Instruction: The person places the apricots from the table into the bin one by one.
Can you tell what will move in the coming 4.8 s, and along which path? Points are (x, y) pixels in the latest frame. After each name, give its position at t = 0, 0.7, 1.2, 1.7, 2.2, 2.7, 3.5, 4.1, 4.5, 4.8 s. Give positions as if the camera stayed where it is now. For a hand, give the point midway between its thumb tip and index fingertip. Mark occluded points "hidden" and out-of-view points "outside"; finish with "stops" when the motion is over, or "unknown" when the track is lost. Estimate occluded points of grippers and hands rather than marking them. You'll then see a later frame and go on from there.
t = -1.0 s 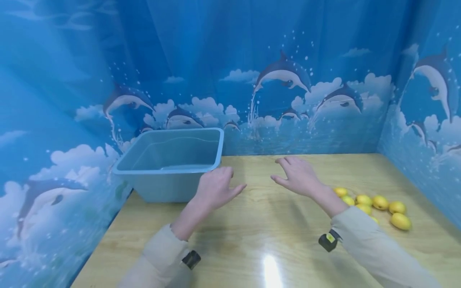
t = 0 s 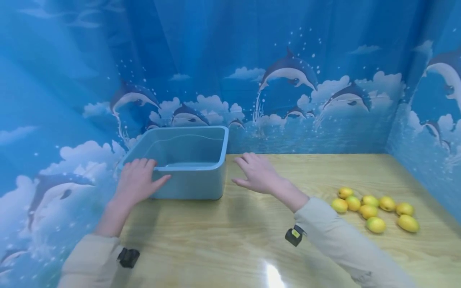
light blue plastic bin: (179, 162) (179, 163) (179, 164) (183, 163) (191, 162) (202, 161) (221, 160) (235, 160) (243, 161) (250, 161)
left hand: (161, 171) (130, 174) (128, 171) (132, 172) (141, 172) (152, 171) (172, 170) (186, 170) (194, 171) (200, 171)
right hand: (233, 170) (216, 168) (214, 171) (218, 170) (228, 169) (241, 168) (264, 167) (279, 167) (288, 168) (297, 169)

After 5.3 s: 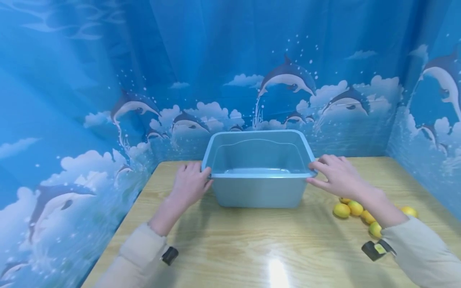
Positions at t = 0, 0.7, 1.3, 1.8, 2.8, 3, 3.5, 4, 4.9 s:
light blue plastic bin: (259, 169) (269, 175) (274, 180) (276, 184) stops
left hand: (209, 178) (216, 186) (219, 194) (220, 200) (216, 201) (216, 201) (229, 201) unknown
right hand: (308, 176) (322, 185) (331, 193) (336, 199) (333, 201) (333, 200) (345, 190) (354, 194) (383, 199)

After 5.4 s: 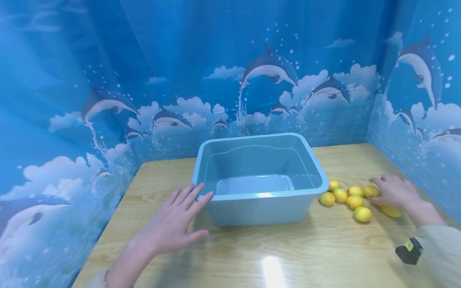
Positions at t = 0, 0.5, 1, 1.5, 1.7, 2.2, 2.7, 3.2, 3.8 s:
yellow apricot: (372, 192) (371, 191) (375, 185) (372, 173) (368, 168) (354, 157) (345, 145) (324, 129) (300, 123)
right hand: (369, 190) (370, 192) (372, 187) (368, 176) (364, 170) (350, 161) (342, 147) (322, 132) (298, 125)

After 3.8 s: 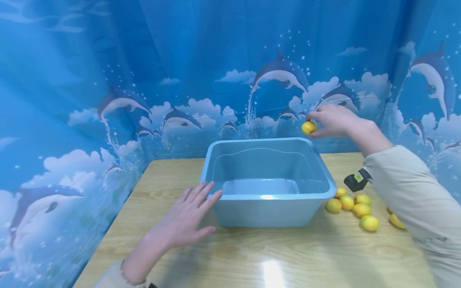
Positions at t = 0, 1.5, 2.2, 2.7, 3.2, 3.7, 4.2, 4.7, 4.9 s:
yellow apricot: (309, 127) (297, 193) stops
yellow apricot: (363, 200) (363, 200) (363, 200) (363, 200) (364, 199) (364, 198) (365, 186) (361, 173) (359, 166)
right hand: (307, 130) (337, 159) (362, 186) (366, 196) (362, 199) (360, 199) (361, 189) (357, 175) (355, 168)

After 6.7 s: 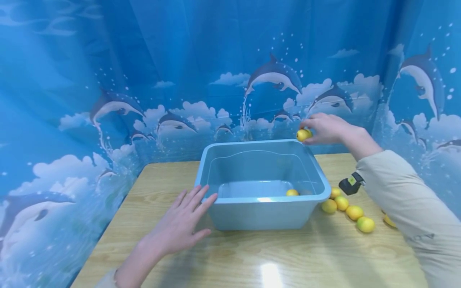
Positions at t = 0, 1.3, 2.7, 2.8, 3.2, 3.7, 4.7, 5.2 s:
yellow apricot: (304, 135) (282, 181) stops
yellow apricot: (329, 206) (329, 206) (329, 206) (329, 206) (329, 206) (329, 206) (335, 190) (335, 180)
right hand: (302, 139) (326, 156) (331, 201) (331, 205) (328, 205) (327, 206) (332, 192) (333, 183)

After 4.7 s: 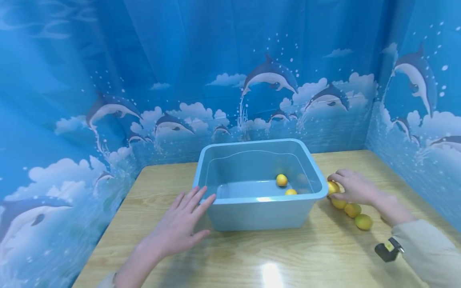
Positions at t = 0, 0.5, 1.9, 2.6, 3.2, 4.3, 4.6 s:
yellow apricot: (332, 188) (332, 178) (323, 143) (307, 131) (291, 135) (275, 187) (275, 187)
right hand: (329, 190) (330, 182) (321, 146) (307, 135) (291, 138) (317, 148) (330, 161)

